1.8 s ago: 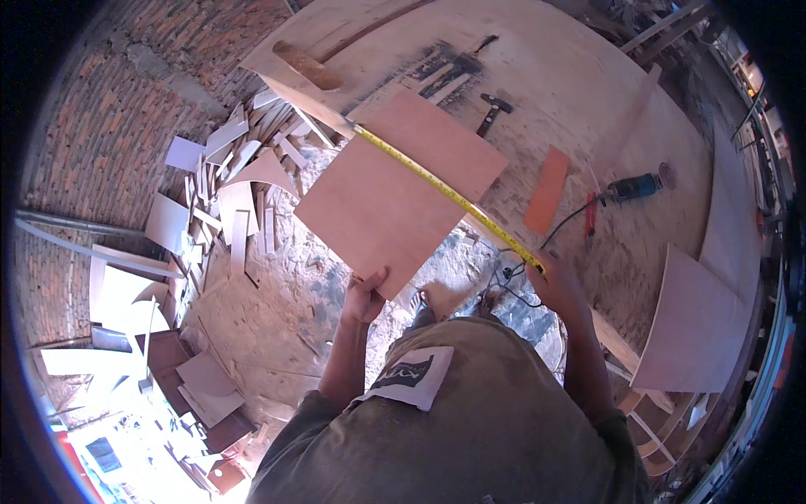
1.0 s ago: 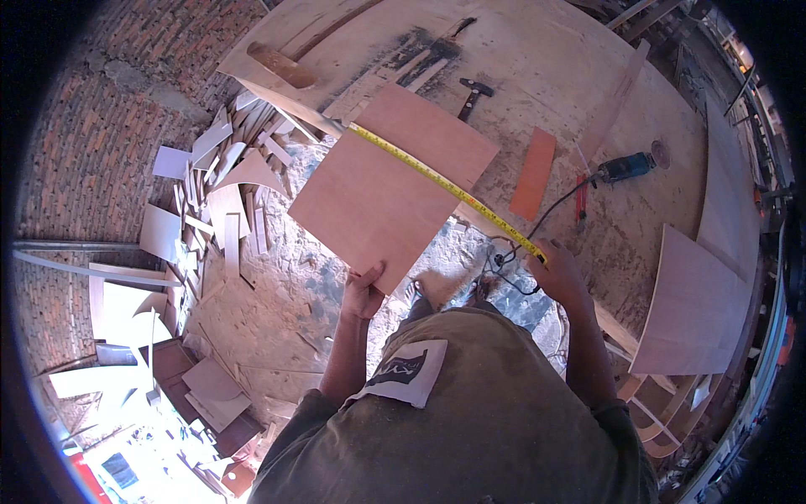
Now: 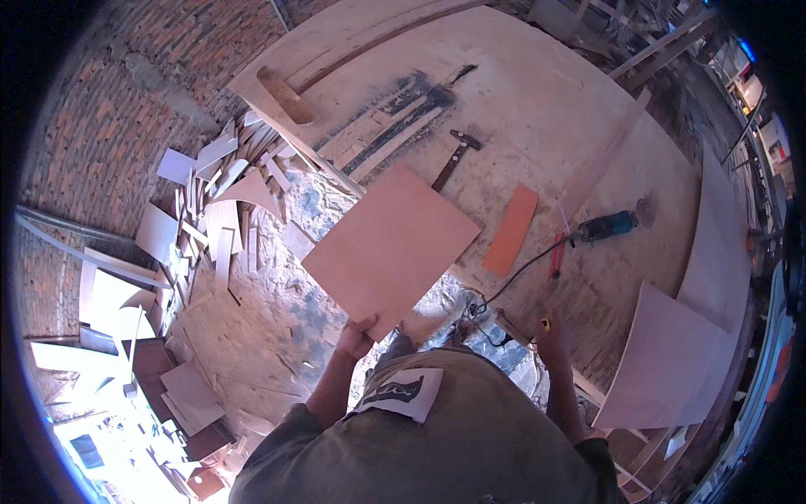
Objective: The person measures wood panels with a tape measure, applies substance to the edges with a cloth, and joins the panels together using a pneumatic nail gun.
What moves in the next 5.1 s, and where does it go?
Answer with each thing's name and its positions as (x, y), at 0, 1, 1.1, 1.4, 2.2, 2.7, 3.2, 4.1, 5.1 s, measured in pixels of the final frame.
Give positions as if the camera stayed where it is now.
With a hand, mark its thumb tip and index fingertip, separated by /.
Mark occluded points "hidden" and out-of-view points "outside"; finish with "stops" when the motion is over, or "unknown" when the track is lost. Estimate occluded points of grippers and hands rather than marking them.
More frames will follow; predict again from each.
yellow tape measure: (547, 324) (545, 340) (546, 338) (554, 333) hidden hidden hidden hidden (222, 135)
reddish plywood panel: (392, 249) (387, 265) (396, 261) (458, 203) (462, 188) stops
left hand: (372, 318)/(374, 303) (354, 335)/(358, 324) (361, 330)/(366, 320) (443, 261)/(443, 262) (328, 381)/(332, 383) (262, 295)/(265, 298) (221, 247)/(227, 255) (212, 220)/(214, 236) (217, 204)/(213, 227)
right hand: (538, 320)/(551, 300) (536, 339)/(542, 328) (536, 337)/(542, 325) (544, 334)/(548, 319) (411, 276)/(414, 277) (327, 223)/(333, 228) (254, 151)/(261, 148) (242, 145)/(247, 139) (223, 140)/(224, 138)

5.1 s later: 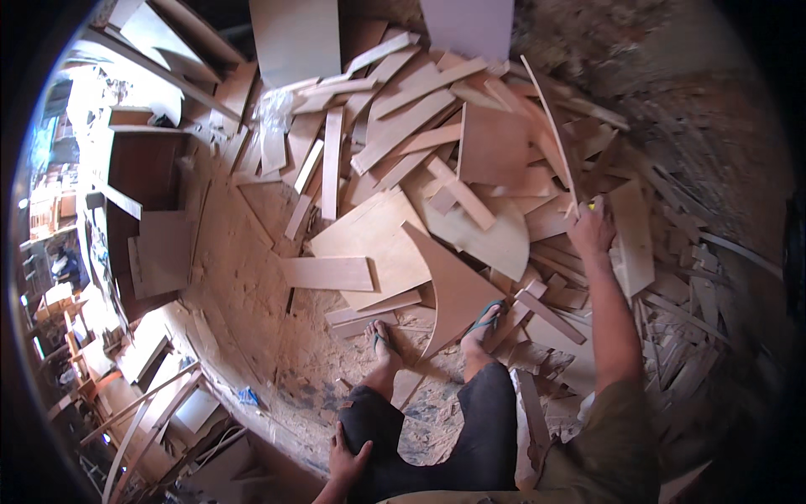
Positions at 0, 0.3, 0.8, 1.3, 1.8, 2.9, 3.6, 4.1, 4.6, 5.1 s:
yellow tape measure: (591, 207) (537, 334) (421, 486) outside outside outside outside outside outside outside
longer pale plywood panel: (550, 132) (567, 229) outside outside outside outside outside outside outside outside
left hand: (373, 445)/(336, 423) (365, 424)/(348, 402) outside/(352, 488) outside outside outside outside outside outside outside
right hand: (576, 214)/(583, 212) (607, 315)/(601, 306) outside outside outside outside outside outside outside outside

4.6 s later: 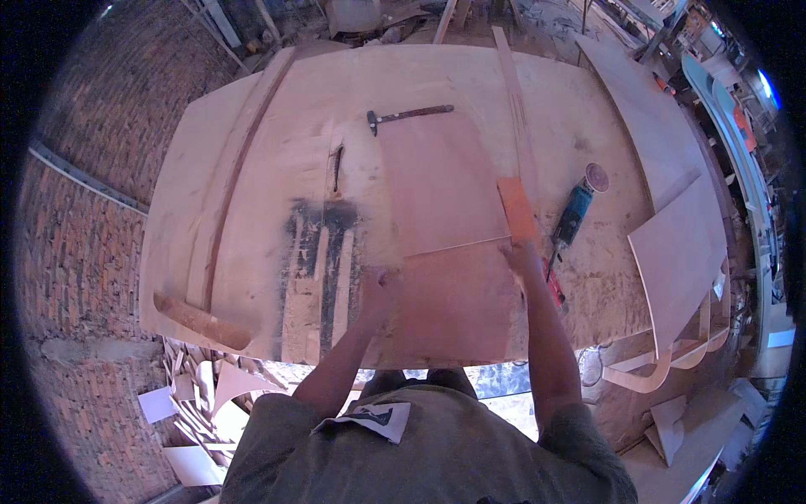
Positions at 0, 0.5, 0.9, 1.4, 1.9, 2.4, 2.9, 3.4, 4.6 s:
yellow tape measure: (514, 258) (517, 304) (482, 317) (426, 395) (464, 345) (499, 291) stops
reddish plywood panel: (451, 302) (454, 305) (410, 307) (372, 334) (365, 328) (367, 333) (340, 357) (362, 378) (679, 376)
longer pale plywood panel: (441, 180) (429, 185) (429, 185) (429, 185) (429, 185) (424, 188) (424, 217) (531, 298) (678, 466)
left hand: (400, 279)/(393, 280) (411, 301)/(394, 292) (362, 312)/(352, 304) (320, 318)/(313, 302) (334, 381)/(327, 387) (357, 387)/(360, 382) (333, 412)/(335, 400) (310, 411)/(314, 389) (649, 387)/(647, 378)
right hand: (503, 247)/(510, 249) (501, 304)/(508, 299) (467, 313)/(469, 307) (414, 379)/(414, 371) (499, 279)/(510, 256) (454, 223)/(473, 218) (469, 241)/(462, 236) (544, 386)/(552, 361) (655, 493)/(657, 491)

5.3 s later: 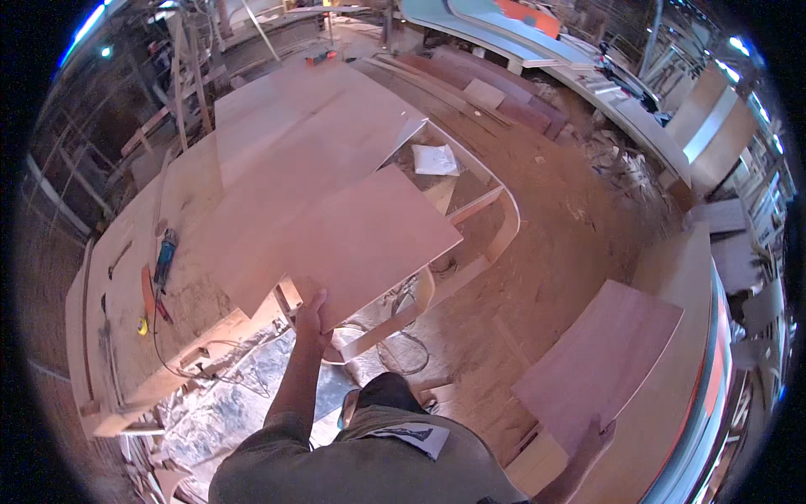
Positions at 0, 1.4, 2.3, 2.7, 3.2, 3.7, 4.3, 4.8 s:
reddish plywood panel: (353, 246) (474, 122) (400, 116) (375, 128) (386, 115) (334, 116) (261, 119) (257, 115)
longer pale plywood panel: (598, 363) (590, 135) (446, 59) (376, 72) (328, 85) (324, 95) (330, 91) (328, 87)
left hand: (323, 291)/(325, 281) (483, 146)/(477, 146) (441, 125)/(432, 133) (423, 135)/(416, 145) (435, 115)/(427, 124) (386, 115)/(383, 125) (279, 116)/(282, 118) (278, 110)/(268, 121)
right hand: (596, 417)/(607, 410) (614, 157)/(612, 154) (475, 55)/(472, 55) (392, 57)/(389, 59) (360, 77)/(342, 76) (339, 88)/(326, 81) (352, 87)/(338, 79) (351, 83)/(338, 76)

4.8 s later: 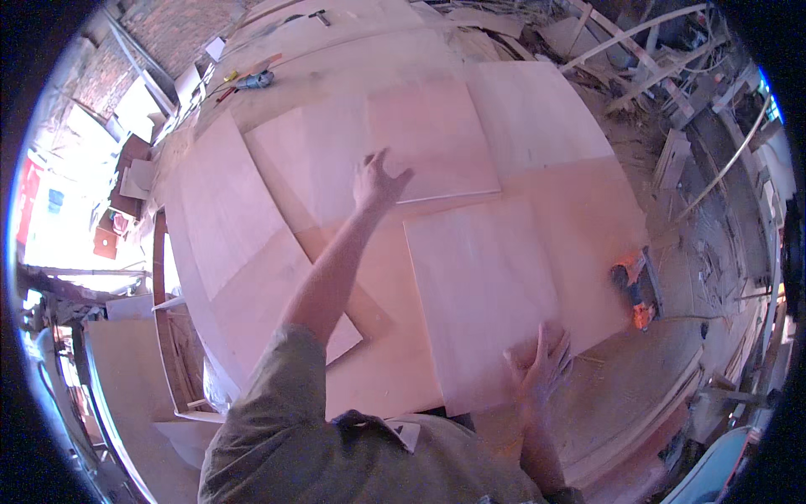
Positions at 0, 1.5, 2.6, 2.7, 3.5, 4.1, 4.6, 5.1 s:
longer pale plywood panel: (485, 296) (458, 309) stops
white plastic glue bag: (215, 389) (215, 389) (215, 389) (215, 389) (227, 384) (170, 384) (198, 442) (254, 462)
left hand: (415, 173)/(393, 157) (311, 451)/(292, 448) (231, 450)/(231, 451) (238, 454)/(238, 454) (339, 495)/(345, 495) (212, 449)/(212, 446) (194, 450)/(200, 431) (246, 443)/(267, 435)
right hand: (507, 355)/(547, 325) (417, 275)/(420, 243) (264, 423)/(259, 416) (256, 421)/(251, 414) (216, 384)/(215, 373) (165, 384)/(166, 381) (192, 444)/(198, 450) (266, 499)/(265, 495)

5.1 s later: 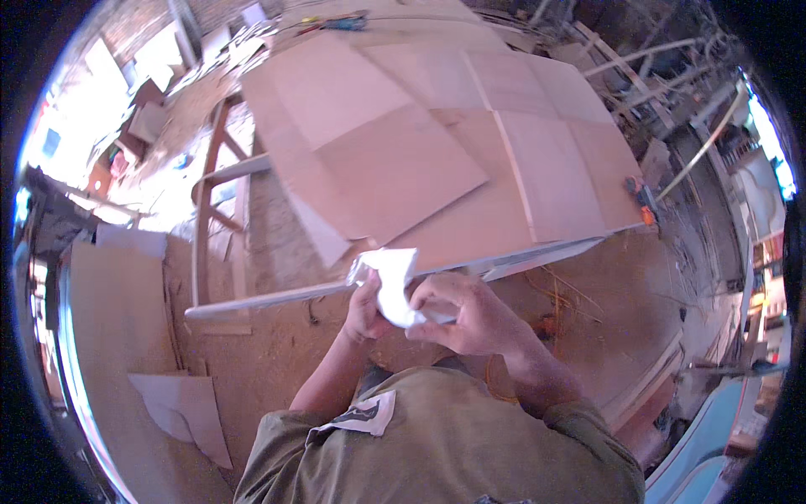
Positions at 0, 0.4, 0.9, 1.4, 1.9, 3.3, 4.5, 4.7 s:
longer pale plywood panel: (550, 174) (550, 174) (550, 174) (550, 174) (548, 172) (496, 176) (558, 154) (563, 155)
white plastic glue bag: (390, 283) (529, 268) (572, 251) (599, 207) (599, 200) (613, 216) (601, 168) (604, 163)
left hand: (372, 268)/(399, 258) (519, 237)/(541, 245) (572, 222)/(581, 228) (535, 189)/(516, 186) (524, 191)/(496, 188) (503, 136)/(495, 125) (567, 131)/(548, 130) (572, 132)/(553, 129)
right hand: (427, 318)/(433, 302) (569, 246)/(531, 216) (582, 225)/(550, 213) (594, 182)/(584, 182) (599, 178)/(586, 175) (627, 197)/(618, 196) (604, 150)/(593, 151) (608, 144)/(596, 146)

